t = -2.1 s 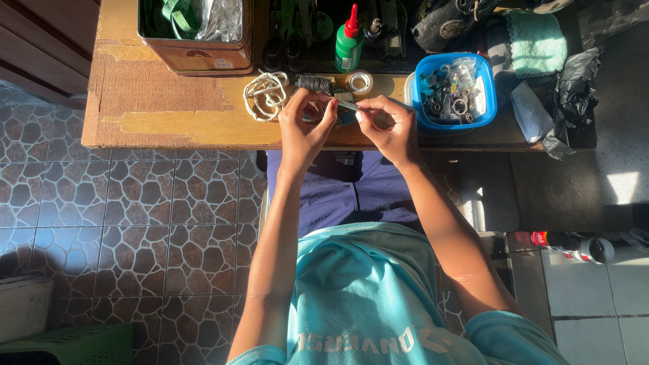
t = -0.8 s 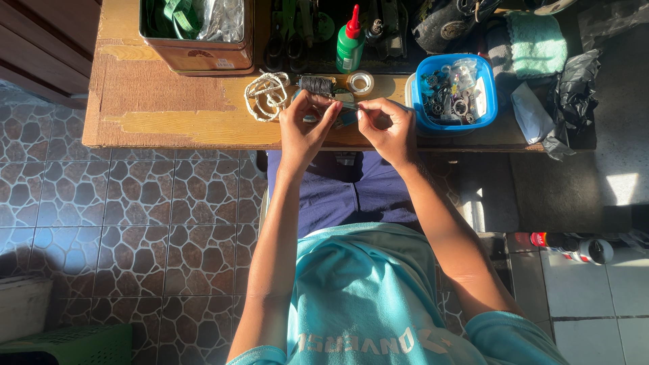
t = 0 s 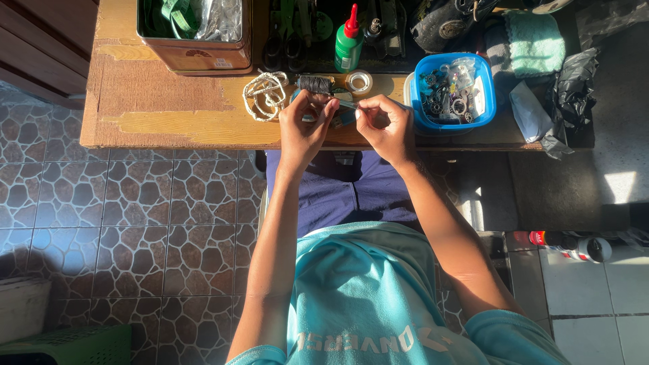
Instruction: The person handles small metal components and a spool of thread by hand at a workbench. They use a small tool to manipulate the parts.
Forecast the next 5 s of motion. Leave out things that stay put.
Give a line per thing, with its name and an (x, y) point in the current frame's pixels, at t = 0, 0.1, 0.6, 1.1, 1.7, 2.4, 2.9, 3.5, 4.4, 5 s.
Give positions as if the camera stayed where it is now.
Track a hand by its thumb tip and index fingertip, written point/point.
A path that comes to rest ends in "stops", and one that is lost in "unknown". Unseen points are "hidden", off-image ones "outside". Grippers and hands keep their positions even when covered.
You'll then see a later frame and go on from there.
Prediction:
left hand: (338, 102)/(330, 104) (337, 103)/(329, 104) (338, 103)/(328, 104) (341, 105)/(329, 102) (343, 106)/(330, 108) (341, 109)/(336, 101) (334, 104)/(330, 100) (330, 108)/(337, 100) (348, 119)/(348, 107) (300, 93)/(297, 90)
right hand: (357, 112)/(360, 107) (357, 111)/(361, 106) (357, 112)/(361, 108) (355, 114)/(359, 110) (356, 115)/(361, 110) (356, 114)/(361, 112) (357, 114)/(358, 111) (361, 107)/(360, 112) (355, 114)/(356, 104) (362, 95)/(363, 91)

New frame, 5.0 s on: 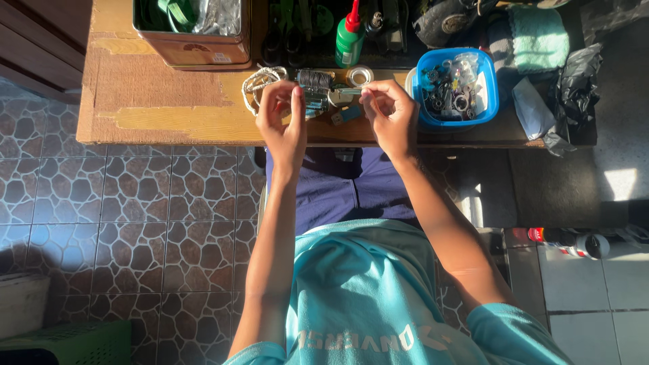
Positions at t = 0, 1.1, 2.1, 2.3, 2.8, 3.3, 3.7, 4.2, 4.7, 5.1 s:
small thin metal tool: (350, 91) (368, 114) hidden hidden (479, 83) (472, 83) hidden hidden hidden hidden
small silver bobbin case: hidden hidden hidden hidden hidden (381, 97) (345, 102) stops
left hand: (300, 89)/(297, 86) (282, 123)/(301, 108) (448, 75)/(457, 57) (439, 86)/(437, 71) (450, 76)/(450, 59) (382, 105)/(374, 103) (340, 109)/(344, 99) (343, 109)/(343, 100) stops
right hand: (363, 92)/(363, 88) (346, 114)/(346, 106) (460, 95)/(467, 73) (459, 84)/(467, 62) (457, 84)/(465, 64) (461, 77)/(465, 69) (347, 119)/(342, 90) (353, 111)/(344, 89) (351, 110)/(352, 98) (350, 108)/(352, 99)

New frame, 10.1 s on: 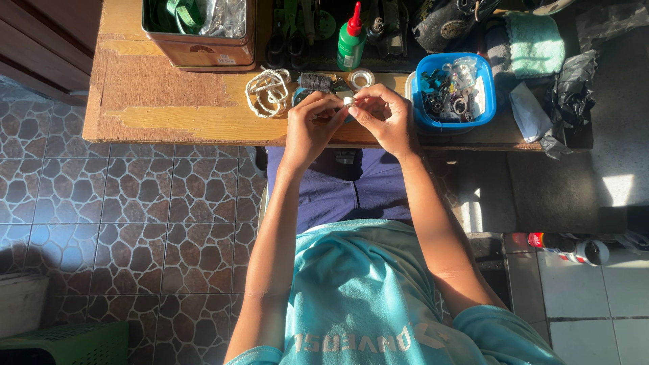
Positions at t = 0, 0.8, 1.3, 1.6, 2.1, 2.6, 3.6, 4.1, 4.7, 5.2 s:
left hand: (346, 112)/(344, 104) (349, 108)/(346, 93) (346, 110)/(345, 86) (343, 108)/(341, 92) (342, 106)/(338, 91) (343, 107)/(342, 93) (344, 110)/(345, 91) (343, 105)/(337, 91) (344, 106)/(341, 97) (343, 104)/(340, 95)

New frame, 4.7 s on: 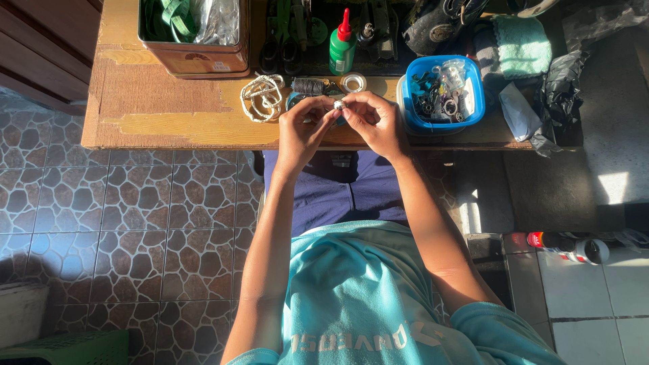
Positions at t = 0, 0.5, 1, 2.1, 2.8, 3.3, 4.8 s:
right hand: (345, 113)/(344, 102) (351, 111)/(349, 96) (348, 115)/(347, 98) (347, 112)/(347, 103) (353, 105)/(353, 96) (350, 111)/(354, 90) (348, 119)/(352, 101)

